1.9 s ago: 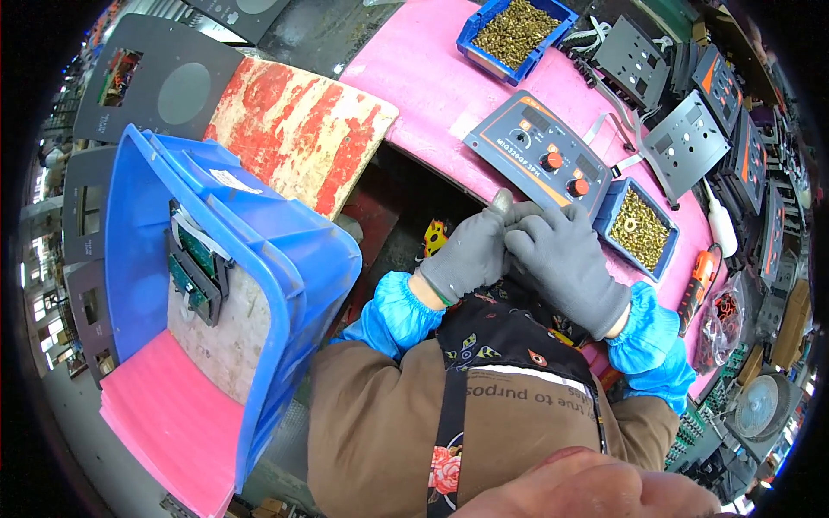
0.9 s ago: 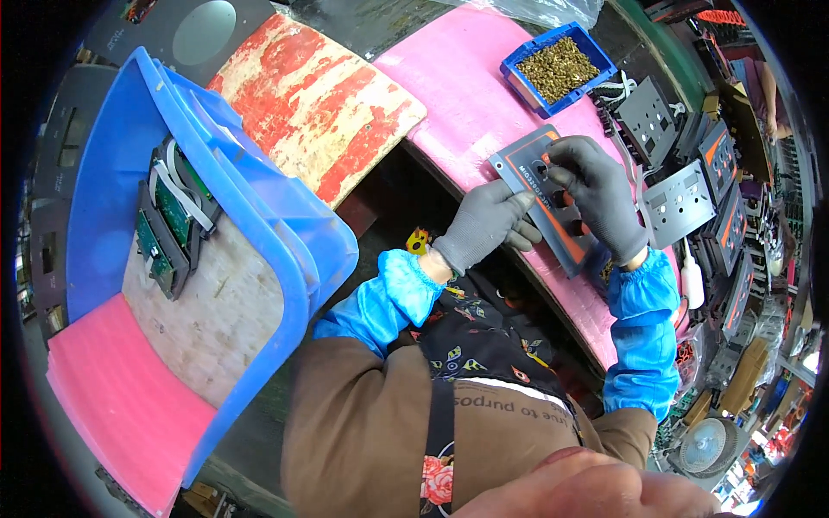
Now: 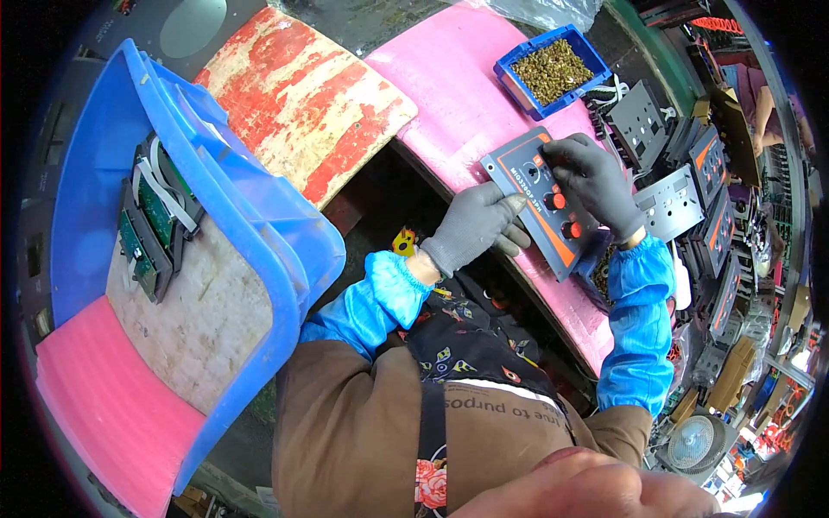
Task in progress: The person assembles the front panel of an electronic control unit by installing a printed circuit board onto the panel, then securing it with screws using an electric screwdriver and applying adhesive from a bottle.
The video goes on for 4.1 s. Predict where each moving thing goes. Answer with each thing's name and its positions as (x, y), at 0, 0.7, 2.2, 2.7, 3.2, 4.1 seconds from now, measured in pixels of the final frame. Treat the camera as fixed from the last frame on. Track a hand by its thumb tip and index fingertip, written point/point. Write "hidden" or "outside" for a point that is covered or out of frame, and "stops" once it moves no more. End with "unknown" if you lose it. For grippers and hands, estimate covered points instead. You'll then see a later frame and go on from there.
grey control panel with orange knobs: (544, 201) (539, 198) (571, 229) (72, 297) hidden hidden
orange and black knob: (544, 155) (530, 170) (586, 186) (57, 263) hidden hidden
left hand: (520, 197)/(527, 204) (519, 199)/(526, 206) (522, 250)/(522, 226) (54, 268)/(49, 271) (118, 229)/(114, 228) (638, 243)/(644, 220)
right hand: (560, 174)/(547, 148) (540, 184)/(530, 160) (690, 284)/(723, 266) (660, 311)/(677, 297) (638, 320)/(654, 302) (612, 363)/(625, 358)

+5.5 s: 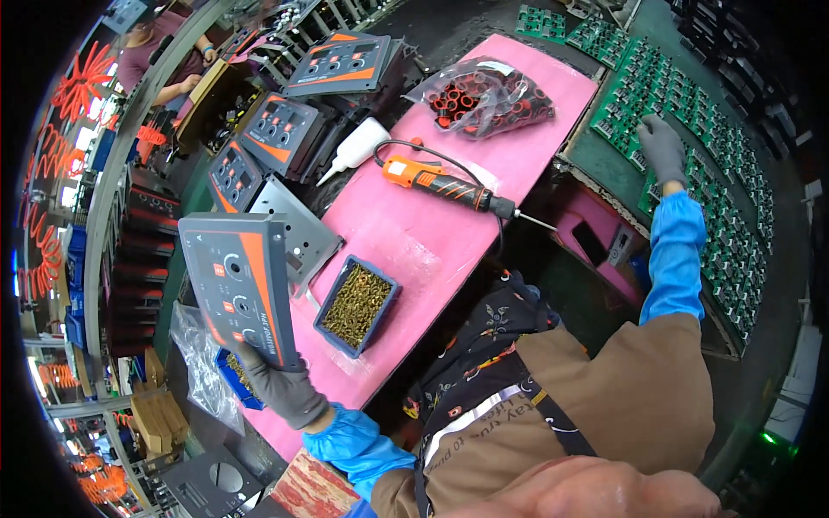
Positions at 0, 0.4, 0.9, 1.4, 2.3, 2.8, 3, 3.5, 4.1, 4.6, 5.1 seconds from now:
grey front panel without knobs: (241, 290) (269, 300) (332, 326) (339, 318) (337, 320) (337, 320) (337, 320) (337, 320) (337, 320) (337, 320) (350, 307)
green circuit board with digit displays: (530, 19) (530, 19) (530, 19) (530, 19) (485, 48) (468, 303) (475, 333) (469, 341) (409, 336) (383, 329) (440, 297)
green circuit board with digit displays: (553, 26) (553, 26) (553, 26) (553, 26) (508, 36) (506, 275) (512, 310) (499, 316) (435, 223) (397, 228) (397, 228)
left hand: (258, 351)/(240, 332) (293, 373)/(285, 347) (318, 378)/(324, 360) (315, 366)/(315, 351) (395, 294)/(374, 262) (467, 282)/(482, 264) (470, 313)/(480, 291) (458, 332)/(465, 304) (382, 334)/(396, 307) (333, 346)/(361, 312) (314, 308)/(303, 302)
right hand: (638, 122)/(640, 117) (608, 116)/(609, 111) (628, 92)/(631, 89) (564, 54)/(560, 39) (527, 58)/(528, 56) (492, 274)/(476, 222) (474, 306)/(467, 272) (461, 314)/(451, 292) (386, 213)/(390, 200) (390, 300)/(387, 296) (443, 285)/(415, 277)

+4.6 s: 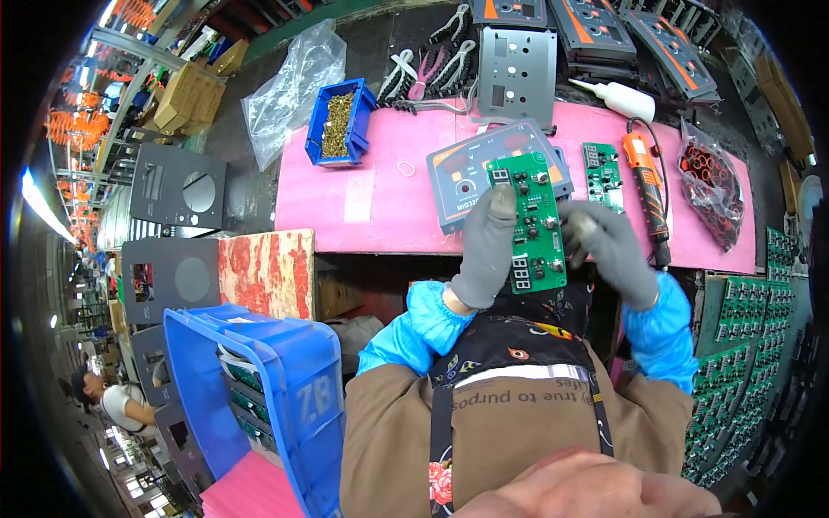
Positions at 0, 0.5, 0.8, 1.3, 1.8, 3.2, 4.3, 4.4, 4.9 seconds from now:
grey front panel without knobs: (490, 172) (502, 176) (513, 172) (575, 222) (583, 221) (519, 187) (556, 194) stops
green circuit board with digit displays: (530, 223) (582, 252) (598, 250) (612, 151) hidden (520, 174) (554, 178) stops
left hand: (510, 189)/(535, 193) (485, 144)/(470, 130) (487, 144)/(486, 146) (543, 189)/(544, 193) (549, 198)/(545, 197) (449, 171)/(439, 154) (379, 175)/(370, 162) (377, 180)/(367, 168) (441, 289)/(438, 268)
right hand: (579, 215)/(561, 207) (620, 253)/(589, 221) (631, 250)/(610, 223) (591, 237)/(575, 223) (608, 236)/(586, 214) (533, 254)/(527, 207) (611, 339)/(636, 338) (611, 341)/(634, 341) (573, 336)/(593, 329)

